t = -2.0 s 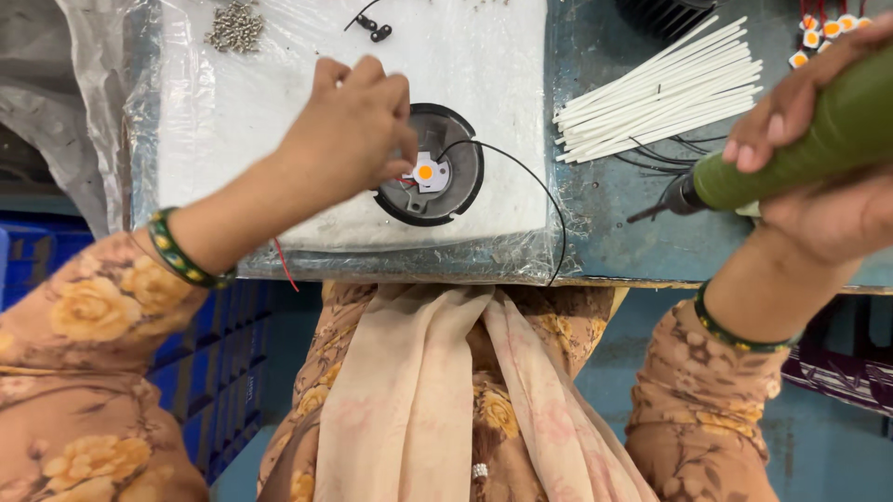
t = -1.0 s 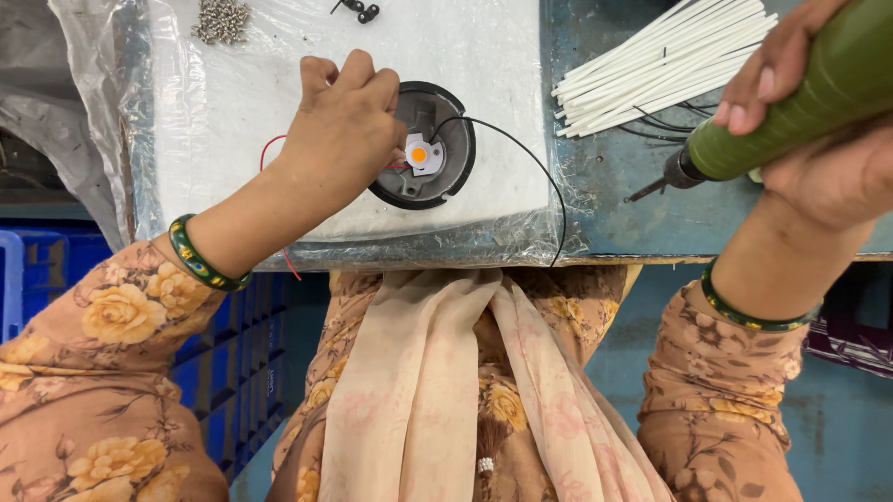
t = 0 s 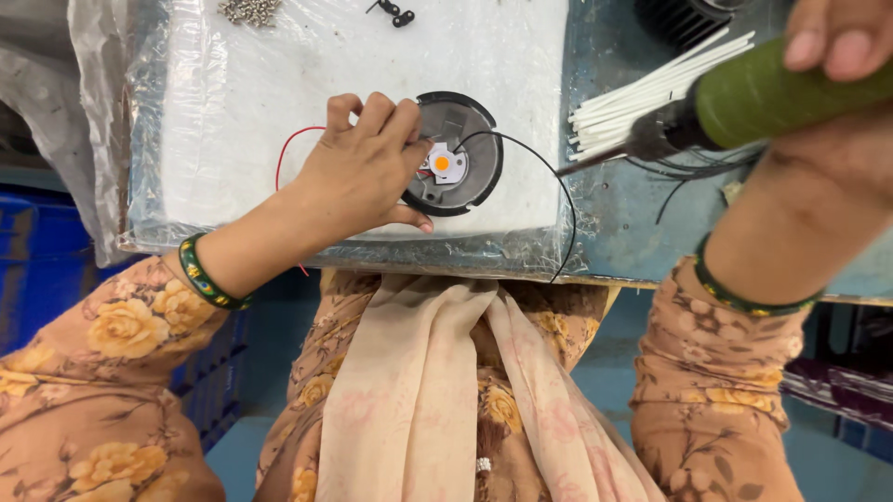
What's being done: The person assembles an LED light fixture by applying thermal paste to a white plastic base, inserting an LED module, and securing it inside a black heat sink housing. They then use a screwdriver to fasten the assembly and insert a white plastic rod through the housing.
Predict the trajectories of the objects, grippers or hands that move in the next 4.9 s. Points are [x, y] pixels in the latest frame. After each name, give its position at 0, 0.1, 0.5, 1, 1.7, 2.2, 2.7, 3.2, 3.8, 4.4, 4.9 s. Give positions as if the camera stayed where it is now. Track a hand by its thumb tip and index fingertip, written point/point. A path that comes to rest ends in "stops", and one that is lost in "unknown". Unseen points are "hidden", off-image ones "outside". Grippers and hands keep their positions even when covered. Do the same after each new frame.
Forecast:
black finned heat sink housing with wired LED: [446, 153] [449, 154] [459, 156] [461, 156] [458, 157] [458, 160] [447, 159] [462, 150] [466, 153] [469, 154] [503, 153]
green electric screwdriver: [760, 95] [734, 76] [612, 39] [600, 38] [584, 45] [531, 36] [510, 37] [670, 46] [672, 44] [654, 38] [614, 81]
left hand: [424, 232]/[409, 148] [425, 230]/[410, 153] [432, 226]/[425, 166] [435, 225]/[429, 161] [433, 227]/[429, 152] [435, 226]/[426, 156] [432, 222]/[435, 154] [454, 237]/[484, 134] [452, 235]/[480, 146] [459, 231]/[477, 147] [483, 208]/[514, 114]
right hand: outside/[835, 40] outside/[820, 15] outside [857, 17]/[598, 32] [801, 48]/[541, 19] [621, 73]/[464, 33] [568, 107]/[425, 20] [851, 89]/outside outside/[671, 7] [881, 79]/outside [712, 69]/[645, 66]

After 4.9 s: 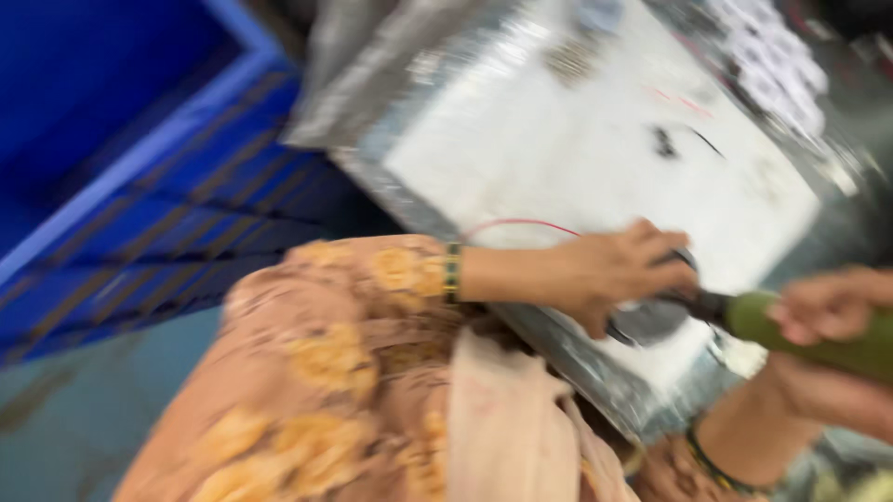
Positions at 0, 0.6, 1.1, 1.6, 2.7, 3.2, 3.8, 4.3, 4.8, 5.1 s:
black finned heat sink housing with wired LED: [652, 300] [646, 277] [648, 243] [669, 249] [669, 249] [669, 249] [669, 249] [664, 260] [646, 275] [639, 271]
green electric screwdriver: [795, 323] outside outside [885, 196] hidden hidden hidden hidden hidden hidden
left hand: [596, 323]/[690, 283] [577, 298]/[677, 276] [571, 266]/[676, 203] [588, 270]/[628, 275] [593, 351]/[622, 333] [627, 291]/[655, 284] [722, 303]/[733, 307] [599, 315]/[645, 202] [584, 302]/[636, 224] [579, 298]/[627, 218]
right hand: outside/[830, 332] outside outside outside [581, 325]/[602, 279] [736, 349]/[744, 340] [752, 289]/[749, 284] [684, 325]/[694, 320] [624, 320]/[635, 315] [617, 320]/[629, 312]

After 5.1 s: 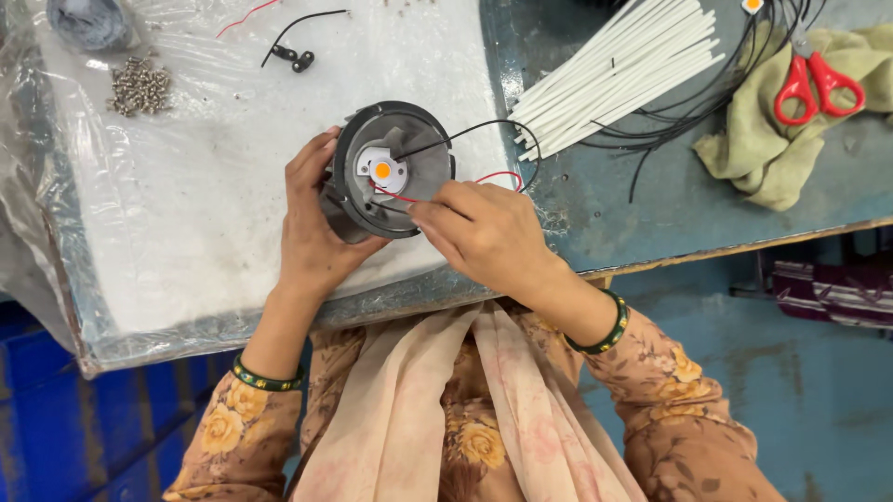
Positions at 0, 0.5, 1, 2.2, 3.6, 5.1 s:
black finned heat sink housing with wired LED: [388, 170] [393, 184] [397, 189] [436, 171] [425, 156] [395, 147]
left hand: [403, 225]/[332, 143] [396, 230]/[337, 161] [390, 235]/[335, 173] [397, 226]/[384, 180] [185, 61]/[203, 73] [450, 90]/[482, 93]
right hand: [424, 221]/[417, 209] [425, 232]/[424, 225] [420, 239]/[432, 237] [466, 214]/[453, 194] [392, 205]/[430, 108] [634, 70]/[629, 66]

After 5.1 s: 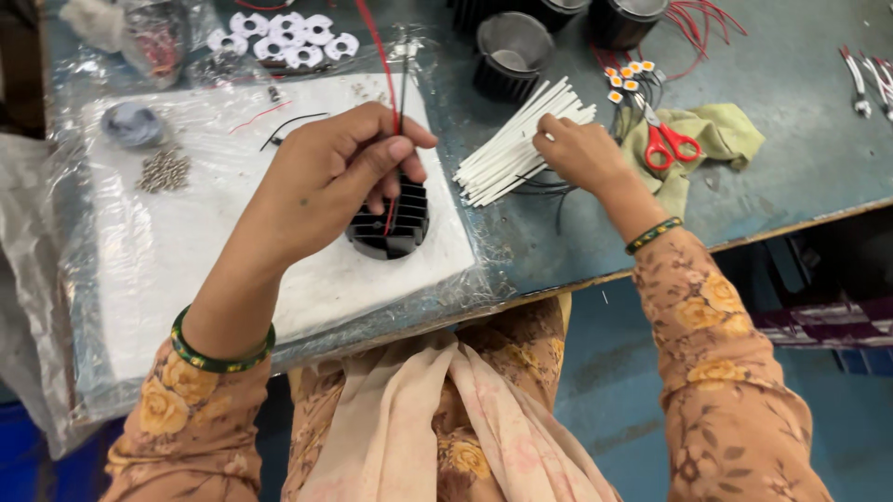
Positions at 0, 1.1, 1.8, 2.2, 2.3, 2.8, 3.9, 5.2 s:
white plastic sleeve rod: hidden [702, 48] [687, 56] [685, 54] [679, 56] [697, 93] [580, 117] [387, 151]
left hand: [400, 143]/[423, 147] [530, 190]/[544, 192] [540, 179]/[554, 178] [535, 177]/[542, 175] [533, 173]/[540, 174] [505, 226]/[508, 126] [404, 223]/[403, 204] [361, 92]/[352, 84]
right hand: [545, 145]/[541, 142] outside outside [782, 3]/outside [772, 11]/outside [645, 115]/[657, 79] [451, 180]/[459, 163] [384, 218]/[398, 203]

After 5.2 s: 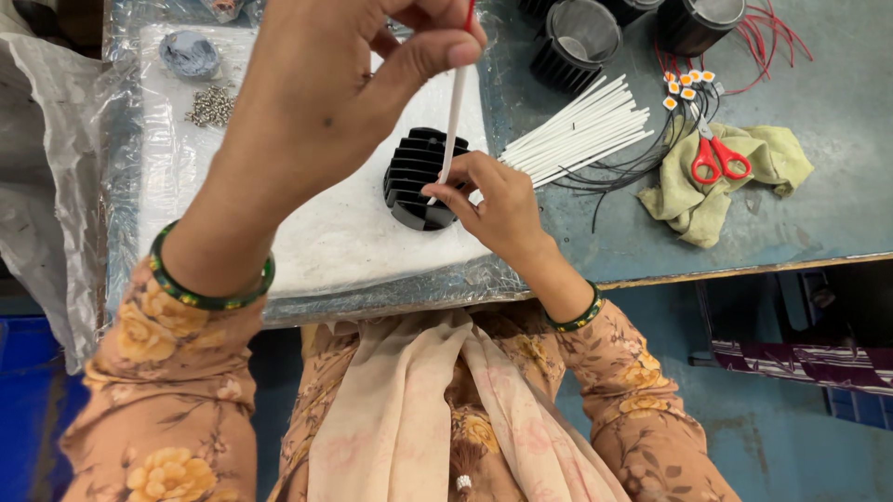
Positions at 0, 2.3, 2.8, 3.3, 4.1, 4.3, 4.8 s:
black finned heat sink housing with wired LED: [426, 179] [428, 179] [431, 178] [541, 148] [612, 198] [587, 195] [564, 186]
white plastic sleeve rod: [453, 119] [445, 120] [440, 82] [495, 71] [511, 94] [484, 100] [467, 113]
left hand: [460, 48]/[451, 38] [506, 12]/[494, 27] unknown
right hand: [428, 189]/[444, 176] [411, 232]/[417, 173] [406, 217]/[414, 158] [596, 178]/[580, 117] [647, 234]/[604, 193] [637, 233]/[588, 191] [627, 225]/[574, 182]

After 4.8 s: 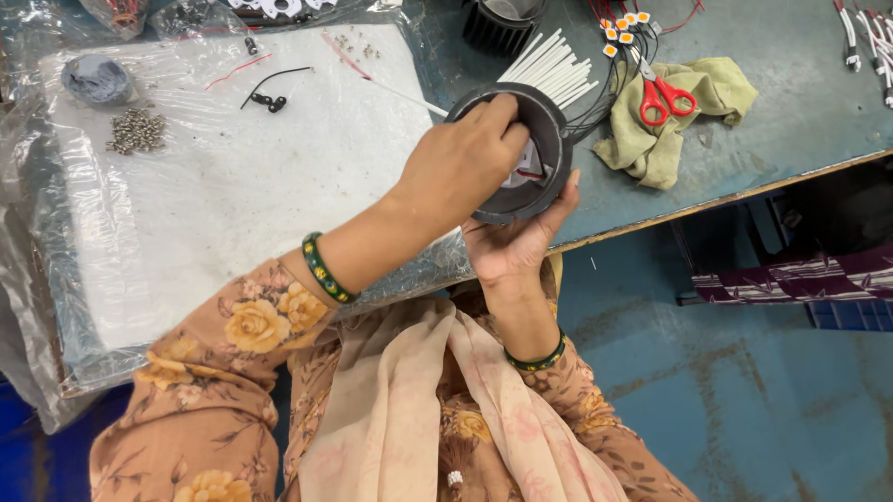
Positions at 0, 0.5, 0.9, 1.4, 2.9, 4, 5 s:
black finned heat sink housing with wired LED: [511, 152] [503, 147] [504, 141] [502, 143] [420, 197] [378, 208] [385, 237]
white plastic sleeve rod: [405, 95] [404, 95] [407, 79] [377, 81] [430, 113] [405, 135] [418, 182]
left hand: [501, 156]/[505, 140] [476, 161]/[493, 125] [473, 164]/[491, 120] [480, 177]/[496, 125] [300, 86]/[350, 97] [390, 41]/[404, 30] [407, 125]/[402, 115]
right hand: [582, 180]/[526, 146] [575, 171]/[519, 137] [580, 165]/[516, 122] [588, 160]/[520, 118] [427, 256]/[426, 198] [399, 230]/[391, 216] [398, 243]/[401, 227]

